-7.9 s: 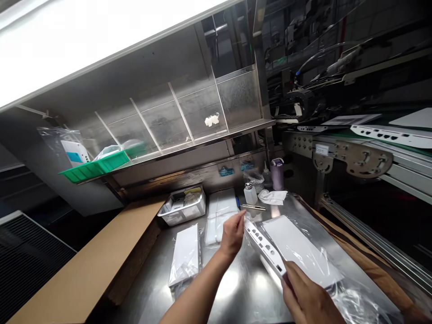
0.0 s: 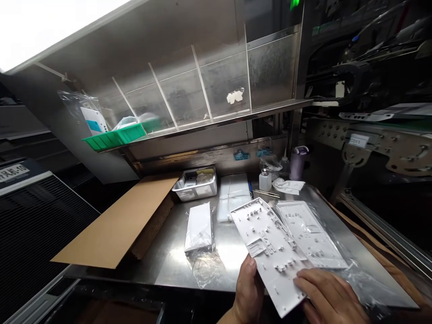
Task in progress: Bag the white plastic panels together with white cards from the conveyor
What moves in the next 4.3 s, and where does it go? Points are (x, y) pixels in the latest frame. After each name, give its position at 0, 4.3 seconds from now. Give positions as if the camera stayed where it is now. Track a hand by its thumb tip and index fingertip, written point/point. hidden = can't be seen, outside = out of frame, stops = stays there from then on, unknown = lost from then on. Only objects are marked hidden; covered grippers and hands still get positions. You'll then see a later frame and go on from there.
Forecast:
white ribbed plastic panel: (271, 253) (280, 256)
left hand: (253, 258)/(266, 240) (249, 227)/(250, 228)

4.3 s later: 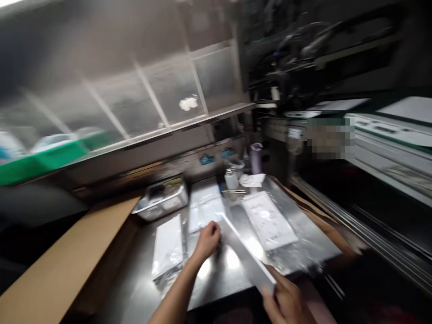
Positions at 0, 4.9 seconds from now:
white ribbed plastic panel: (246, 252) (164, 248)
left hand: (219, 232)/(220, 232) (237, 221)/(243, 213)

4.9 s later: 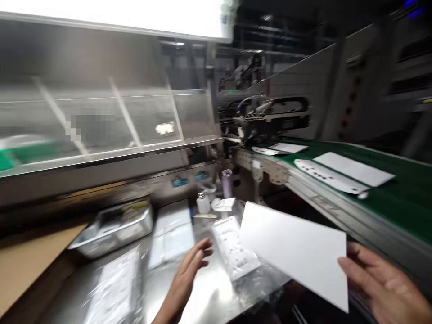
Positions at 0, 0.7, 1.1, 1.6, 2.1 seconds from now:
white plastic panel with port holes: hidden (234, 293) (233, 247) (227, 258) (226, 259)
left hand: (199, 251)/(207, 242) (213, 280)/(203, 248) (230, 321)/(239, 301) (211, 307)/(212, 269) (208, 299)/(213, 271)

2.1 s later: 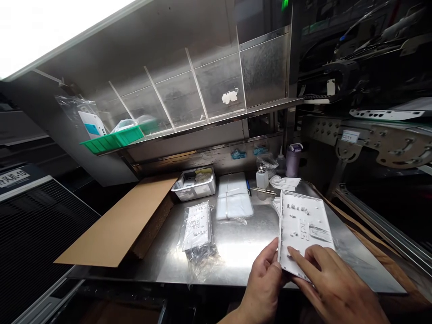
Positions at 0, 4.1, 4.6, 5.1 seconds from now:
white plastic panel with port holes: (306, 232) (294, 221) (293, 226) (277, 209)
clear plastic bag: hidden (291, 218) (297, 231) (290, 223)
left hand: (287, 259)/(289, 238) (306, 251)/(312, 234) (283, 232)/(282, 239) (280, 221)/(276, 222)
right hand: (302, 273)/(290, 250) (317, 242)/(308, 243) unknown

